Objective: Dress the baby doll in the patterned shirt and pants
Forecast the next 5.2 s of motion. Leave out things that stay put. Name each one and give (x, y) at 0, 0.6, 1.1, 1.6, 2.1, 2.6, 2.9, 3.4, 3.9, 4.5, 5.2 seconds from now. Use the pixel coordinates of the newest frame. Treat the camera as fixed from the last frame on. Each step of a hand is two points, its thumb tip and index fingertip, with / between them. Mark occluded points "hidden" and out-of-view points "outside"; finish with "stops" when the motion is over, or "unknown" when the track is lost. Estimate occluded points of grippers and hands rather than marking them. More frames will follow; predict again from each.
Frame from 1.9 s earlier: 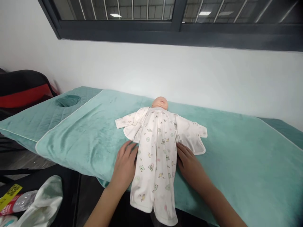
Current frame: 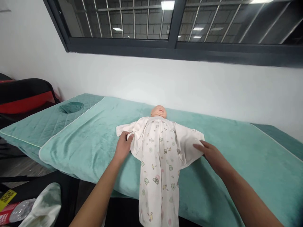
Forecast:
left hand: (132, 133)/(132, 136) (151, 144)/(151, 147) (149, 154)/(143, 164) (159, 117)/(159, 119) (159, 116)/(159, 118) (159, 116)/(159, 117) (161, 116)/(159, 116) (159, 120)/(158, 117) (158, 118)/(160, 117) (158, 117)/(160, 119) (160, 116)/(159, 120)
right hand: (193, 143)/(193, 146) (176, 145)/(176, 151) (170, 164)/(171, 169) (161, 119)/(164, 124) (160, 114)/(162, 119) (159, 119)/(160, 120) (159, 121)/(159, 121) (162, 120)/(159, 120) stops

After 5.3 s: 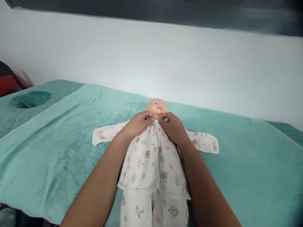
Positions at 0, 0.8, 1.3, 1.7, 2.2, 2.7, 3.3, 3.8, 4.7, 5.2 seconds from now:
left hand: (157, 117)/(156, 122) (156, 117)/(156, 121) (158, 130)/(158, 132) (158, 133)/(156, 133) (159, 126)/(159, 129) (161, 130)/(159, 131) (162, 128)/(156, 126) (161, 128)/(155, 127) (157, 129)/(152, 125) (151, 125)/(157, 129)
right hand: (160, 119)/(159, 120) (162, 117)/(160, 117) (161, 137)/(168, 140) (163, 131)/(167, 137) (163, 127)/(165, 135) (163, 129)/(164, 136) (161, 132)/(163, 130) (160, 133)/(162, 129) (160, 131)/(160, 125) (159, 128)/(162, 129)

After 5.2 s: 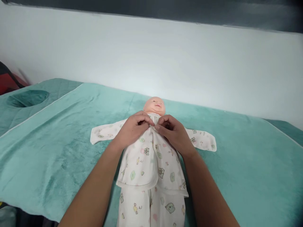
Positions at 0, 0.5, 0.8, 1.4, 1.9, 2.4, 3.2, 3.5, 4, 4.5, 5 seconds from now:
left hand: (149, 123)/(155, 127) (150, 120)/(161, 118) (148, 119)/(157, 117) (149, 118)/(159, 116) (149, 119)/(159, 117) (145, 145)/(151, 145) (151, 154)/(154, 157) (152, 152)/(154, 155) (156, 149)/(159, 155) (156, 150)/(159, 156) (158, 151)/(159, 155)
right hand: (156, 126)/(159, 127) (153, 134)/(161, 139) (159, 127)/(156, 123) (158, 116)/(158, 118) (163, 117)/(163, 118) (157, 156)/(161, 161) (152, 152)/(162, 158) (158, 148)/(165, 158) (162, 154)/(165, 153) (162, 154)/(162, 149) (159, 156)/(160, 150)

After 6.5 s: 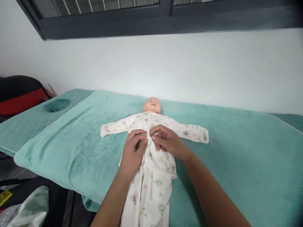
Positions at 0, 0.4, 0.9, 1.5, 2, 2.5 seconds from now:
left hand: (146, 139)/(149, 143) (145, 144)/(146, 144) (135, 163)/(147, 154) (126, 168)/(133, 164) (110, 127)/(110, 118) (101, 129)/(106, 121)
right hand: (152, 136)/(151, 137) (151, 137)/(153, 137) (156, 163)/(152, 164) (160, 187)/(153, 184) (203, 134)/(208, 130) (212, 136)/(214, 133)

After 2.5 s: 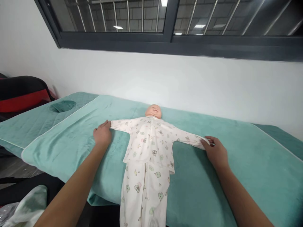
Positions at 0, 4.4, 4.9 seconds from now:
patterned baby shirt: (151, 141) (156, 119) (156, 119)
plain white garment: hidden outside (67, 198)
right hand: (204, 140)/(206, 138) (182, 137)/(181, 136) (116, 199)/(122, 155)

